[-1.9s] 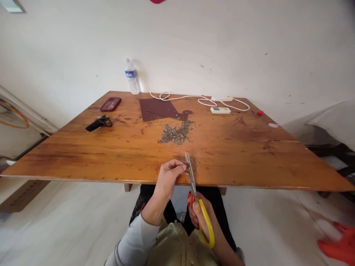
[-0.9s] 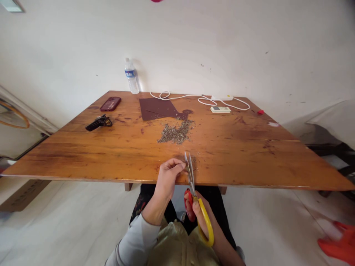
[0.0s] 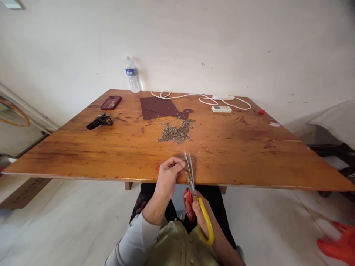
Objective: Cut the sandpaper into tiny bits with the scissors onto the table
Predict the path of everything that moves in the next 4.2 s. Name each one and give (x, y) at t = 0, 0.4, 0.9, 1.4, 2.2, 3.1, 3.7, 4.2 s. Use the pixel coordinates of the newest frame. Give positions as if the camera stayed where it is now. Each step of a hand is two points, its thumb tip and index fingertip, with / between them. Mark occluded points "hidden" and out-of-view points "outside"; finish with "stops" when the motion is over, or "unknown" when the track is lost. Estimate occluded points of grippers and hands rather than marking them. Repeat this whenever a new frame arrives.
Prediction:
left hand: (188, 163)/(184, 166) (188, 164)/(184, 166) (188, 164)/(185, 166) (189, 164)/(183, 165) (189, 167)/(185, 172) stops

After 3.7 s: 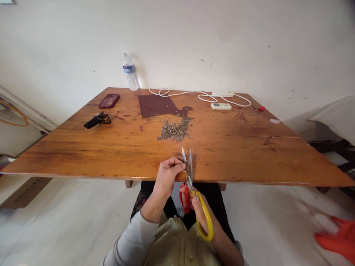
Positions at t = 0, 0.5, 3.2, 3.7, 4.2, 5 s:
scissors with red and yellow handles: (190, 187) (191, 187) hidden (212, 171) (214, 170) (217, 168)
small piece of dark red sandpaper: (186, 164) (187, 164) (200, 143) (201, 142) (201, 142) hidden
left hand: (187, 165)/(183, 170) (188, 166)/(185, 170) (205, 140)/(197, 144) (207, 137)/(199, 143) (208, 137)/(199, 143) (183, 175)/(187, 179)

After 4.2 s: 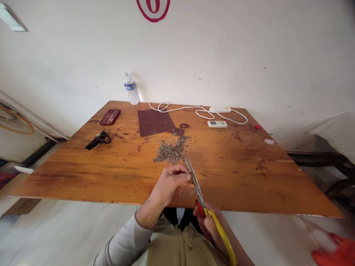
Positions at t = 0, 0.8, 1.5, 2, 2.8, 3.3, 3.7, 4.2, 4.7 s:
scissors with red and yellow handles: (204, 202) (207, 200) (215, 197) (208, 196) (213, 196) (213, 202) (213, 205) (202, 202) (197, 199)
small piece of dark red sandpaper: (191, 180) hidden hidden hidden (190, 176) (183, 166) (182, 167) (184, 166) (185, 169)
left hand: (197, 177)/(190, 178) (177, 199)/(181, 205) (191, 194)/(195, 199) unknown

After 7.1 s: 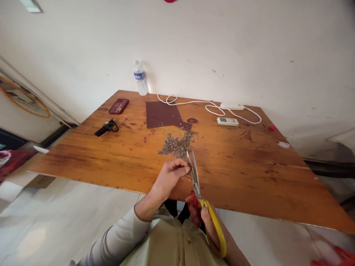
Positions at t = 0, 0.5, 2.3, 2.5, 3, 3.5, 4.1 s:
right hand: (202, 205)/(186, 206) (199, 202)/(188, 208) (188, 204)/(185, 203) unknown

